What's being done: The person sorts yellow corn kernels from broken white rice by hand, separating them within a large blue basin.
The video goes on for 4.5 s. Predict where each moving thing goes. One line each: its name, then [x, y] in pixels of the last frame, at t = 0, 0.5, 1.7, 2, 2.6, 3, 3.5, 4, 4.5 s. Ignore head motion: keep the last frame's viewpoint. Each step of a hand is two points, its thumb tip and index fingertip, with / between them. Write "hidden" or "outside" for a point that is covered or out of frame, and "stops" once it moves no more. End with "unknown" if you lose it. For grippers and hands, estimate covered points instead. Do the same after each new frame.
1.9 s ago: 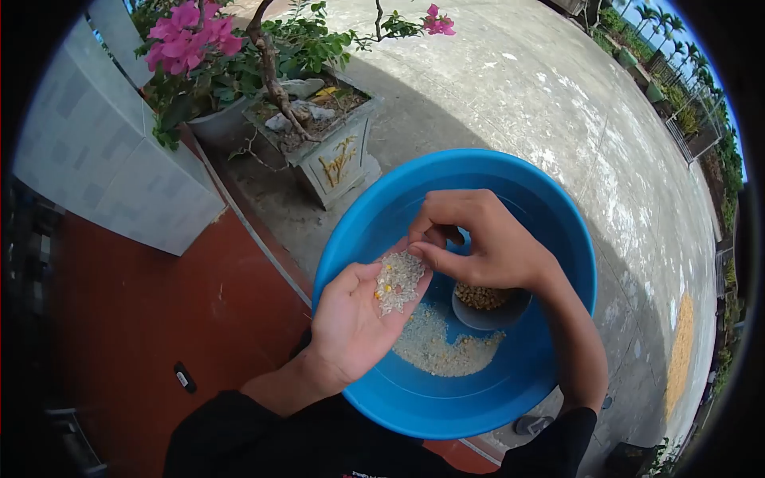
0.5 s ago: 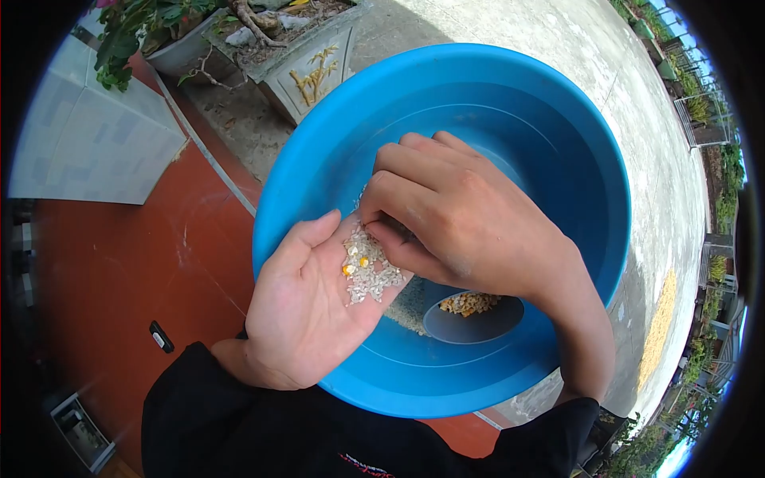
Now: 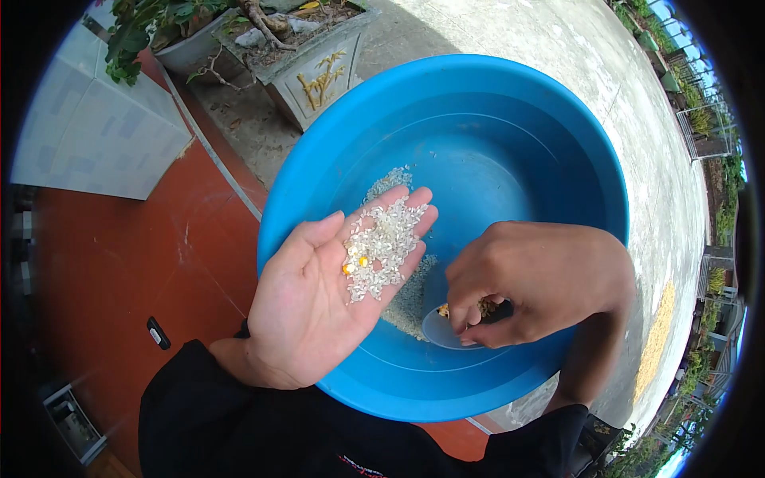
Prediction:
small grey cup of corn kernels: [461, 320] [461, 320] [461, 320] [461, 320] [461, 320] [467, 311] [495, 224] [446, 210] [448, 186]
handful of broken white rice: [381, 247] [376, 280] [386, 253] [386, 268] [385, 253] [382, 251] [386, 276] hidden hidden
left hand: [336, 209]/[399, 191] [351, 217]/[411, 209] [338, 213]/[405, 199] [348, 223]/[424, 212] [339, 216]/[407, 198] [340, 216]/[404, 191] [361, 227]/[432, 218] [423, 369]/[448, 352] [405, 352]/[414, 347]
right hand: [480, 334]/[468, 326] [396, 277]/[387, 259] [476, 347]/[469, 328] [416, 297]/[406, 276] [475, 350]/[473, 331] [487, 289]/[459, 259] [515, 179]/[488, 164] [483, 173]/[469, 156] [467, 159]/[458, 137]

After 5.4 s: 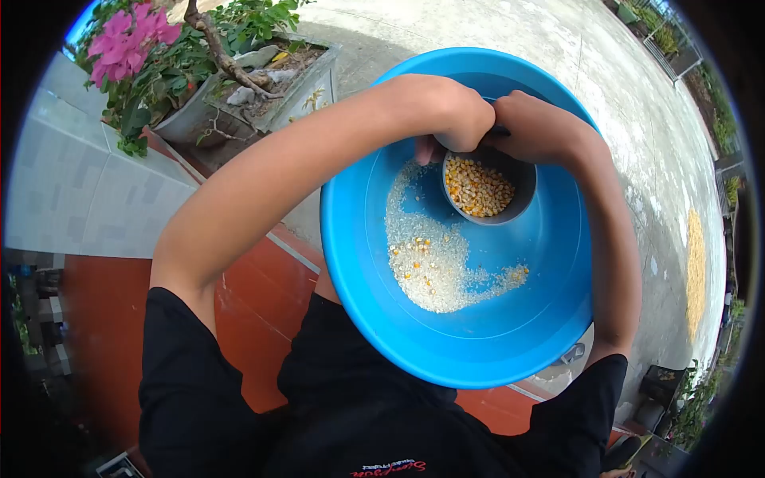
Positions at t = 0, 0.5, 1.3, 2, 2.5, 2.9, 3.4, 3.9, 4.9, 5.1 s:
small grey cup of corn kernels: [489, 179] [490, 197] [490, 173] [493, 173] [493, 173] [484, 168] stops
left hand: [451, 136]/[441, 149] [490, 156]/[487, 150] [499, 147]/[507, 155] [501, 146]/[517, 153] [501, 149]/[518, 151] [514, 145]/[535, 141] [528, 138]/[531, 139] [534, 132]/[541, 133] stops
right hand: [493, 141]/[490, 135] [462, 202]/[455, 196] [429, 246]/[424, 247] [424, 248]/[414, 244] [422, 248]/[418, 246] [449, 222]/[449, 221] [495, 169]/[486, 168] [436, 236]/[417, 233] [431, 243]/[424, 247] [430, 240]/[416, 238]

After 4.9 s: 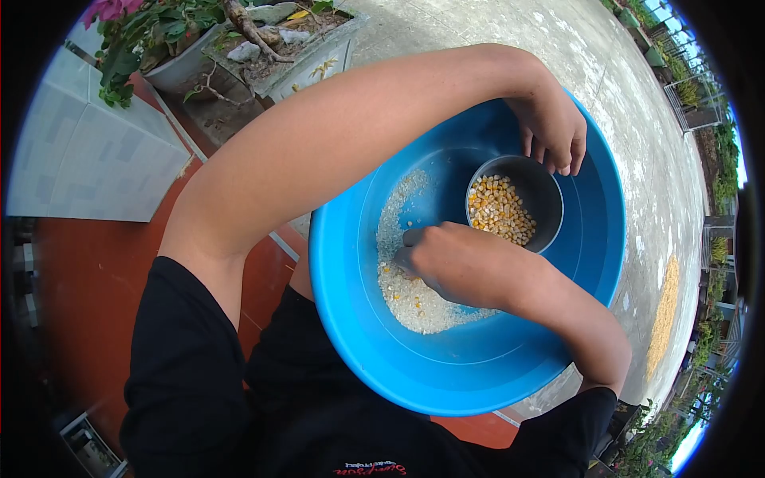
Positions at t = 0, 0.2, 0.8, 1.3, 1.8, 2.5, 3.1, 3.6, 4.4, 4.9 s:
small grey cup of corn kernels: [514, 206] [514, 206] [514, 206] [514, 206] [514, 206] [514, 206] [514, 206] [560, 226] [549, 225] [535, 186]
left hand: [567, 174]/[569, 174] [566, 174]/[568, 172] [566, 174]/[568, 172] [563, 174]/[563, 171] [579, 168]/[580, 175] [395, 372]/[416, 369] [425, 287]/[419, 274] [522, 220]/[469, 208] [560, 200]/[528, 195] [565, 167]/[563, 157]
right hand: [432, 265]/[423, 267] [433, 262]/[417, 256] [433, 271]/[428, 272] [460, 270]/[458, 267] [492, 213]/[482, 201] [389, 259]/[372, 244] [400, 201]/[408, 189] [515, 130]/[499, 136] [434, 295]/[428, 288] [420, 264]/[404, 255]

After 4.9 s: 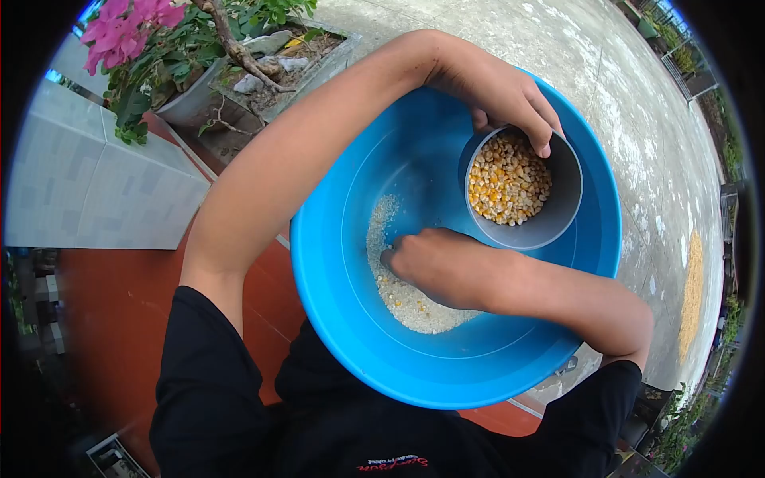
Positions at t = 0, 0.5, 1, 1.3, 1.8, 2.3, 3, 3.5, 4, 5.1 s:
small grey cup of corn kernels: [521, 185] [513, 162] [509, 167] [529, 147] [534, 148] [531, 148] [528, 167] [514, 176] [541, 151] [505, 179]
left hand: [550, 161]/[553, 150] [556, 137]/[543, 135] [562, 128]/[546, 144] [585, 100]/[559, 125] [581, 98]/[553, 115] [589, 111]/[552, 119] [577, 135]/[567, 148] [559, 142]/[551, 146] [596, 110]/[565, 125] [567, 163]/[549, 170]
right hand: [427, 271]/[411, 264] [418, 272]/[415, 264] [548, 149]/[537, 139] [475, 305]/[466, 296] [434, 273]/[431, 275] [434, 270]/[434, 273] [430, 306]/[435, 295] [496, 184]/[515, 174] [424, 273]/[424, 268] [514, 217]/[516, 206]

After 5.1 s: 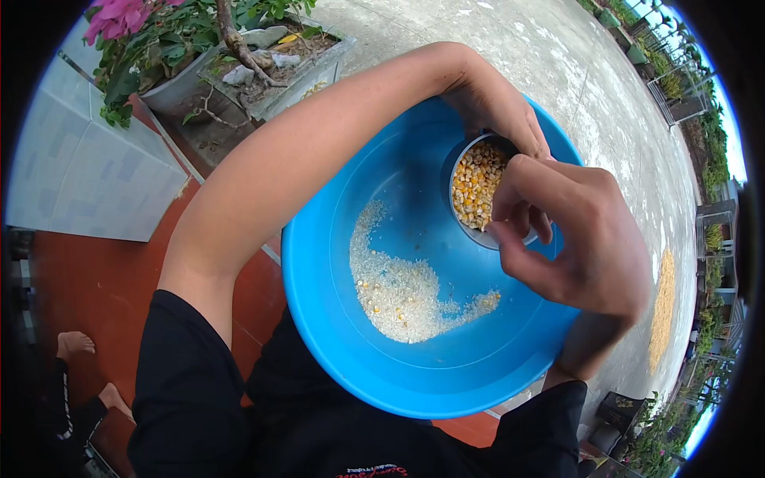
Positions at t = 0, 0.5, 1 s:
small grey cup of corn kernels: [495, 191] [531, 169] [523, 174]
left hand: [555, 179]/[534, 186] [568, 142]/[547, 147] [579, 139]/[548, 159]
right hand: [508, 227]/[513, 216] [433, 283]/[428, 276] [374, 288]/[370, 277]

